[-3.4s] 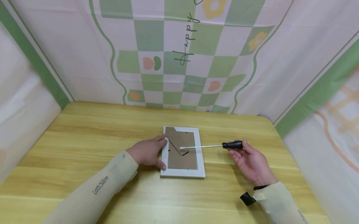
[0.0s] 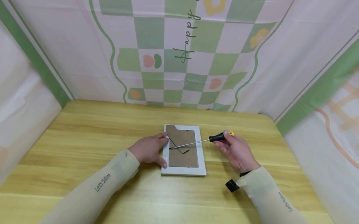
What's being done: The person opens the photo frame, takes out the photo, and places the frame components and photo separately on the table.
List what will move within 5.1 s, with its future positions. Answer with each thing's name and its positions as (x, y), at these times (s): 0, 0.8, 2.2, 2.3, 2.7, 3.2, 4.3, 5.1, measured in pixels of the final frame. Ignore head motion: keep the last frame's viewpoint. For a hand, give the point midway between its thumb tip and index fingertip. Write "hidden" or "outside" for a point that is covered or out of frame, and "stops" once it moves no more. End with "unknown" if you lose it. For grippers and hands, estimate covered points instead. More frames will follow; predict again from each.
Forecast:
screwdriver with black and yellow handle: (203, 141) (203, 137) (201, 134) (201, 133) (197, 130) (192, 128) (173, 125) (165, 119)
right hand: (230, 133) (228, 127) (222, 123) (221, 122) (216, 117) (207, 114) (182, 114) (170, 113)

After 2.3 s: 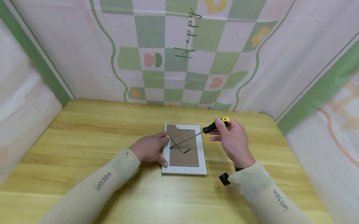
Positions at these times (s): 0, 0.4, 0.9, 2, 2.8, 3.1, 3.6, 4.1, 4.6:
screwdriver with black and yellow handle: (201, 133) (198, 130) (192, 127) (174, 124) (166, 119) (186, 124) (210, 138) (211, 141) (209, 142)
left hand: (177, 152) (177, 152) (177, 152) (177, 151) (177, 151) (177, 151) (176, 147) (176, 144) (176, 144)
right hand: (222, 122) (217, 116) (208, 114) (183, 113) (171, 113) (199, 109) (236, 126) (237, 131) (235, 132)

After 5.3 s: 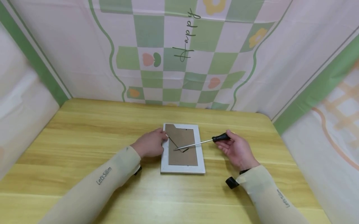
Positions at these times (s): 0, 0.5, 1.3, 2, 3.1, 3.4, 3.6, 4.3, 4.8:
screwdriver with black and yellow handle: (206, 141) (221, 129) (229, 147) stops
left hand: (171, 144) (173, 147) (173, 147) (173, 147) (169, 155) (169, 157) (172, 159) (177, 154) (175, 165)
right hand: (231, 132) (245, 132) (243, 158) (207, 170) (203, 162) (203, 162) (205, 159) (209, 155) (213, 156)

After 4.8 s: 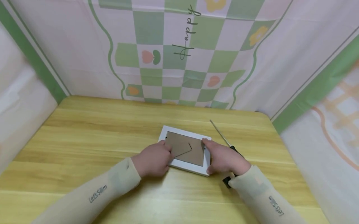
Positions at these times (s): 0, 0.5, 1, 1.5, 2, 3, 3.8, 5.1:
screwdriver with black and yellow handle: (229, 146) (229, 146) (229, 146) (229, 146) (229, 146) (230, 146) (237, 132) (212, 142)
left hand: (174, 164) (174, 171) (178, 172) (174, 170) (171, 157) stops
right hand: (213, 154) (215, 154) (216, 154) (217, 153) (217, 152) (244, 159) (257, 136) (242, 135)

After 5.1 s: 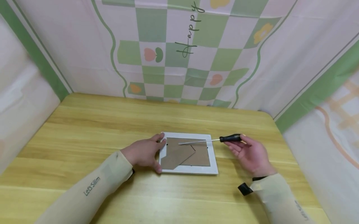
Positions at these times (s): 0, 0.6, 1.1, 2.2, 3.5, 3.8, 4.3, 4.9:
screwdriver with black and yellow handle: (214, 141) (204, 141) (204, 141) (203, 138) (198, 129) (195, 126) (184, 121) (181, 121)
right hand: (245, 135) (234, 137) (234, 137) (230, 132) (220, 119) (214, 115) (197, 110) (193, 109)

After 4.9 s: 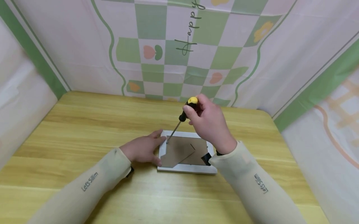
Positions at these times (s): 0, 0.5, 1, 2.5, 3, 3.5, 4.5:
screwdriver with black and yellow handle: (181, 120) (176, 120) (165, 119) (201, 120) (227, 123) (232, 131) (242, 147)
right hand: (194, 108) (187, 108) (170, 107) (224, 105) (258, 123) unknown

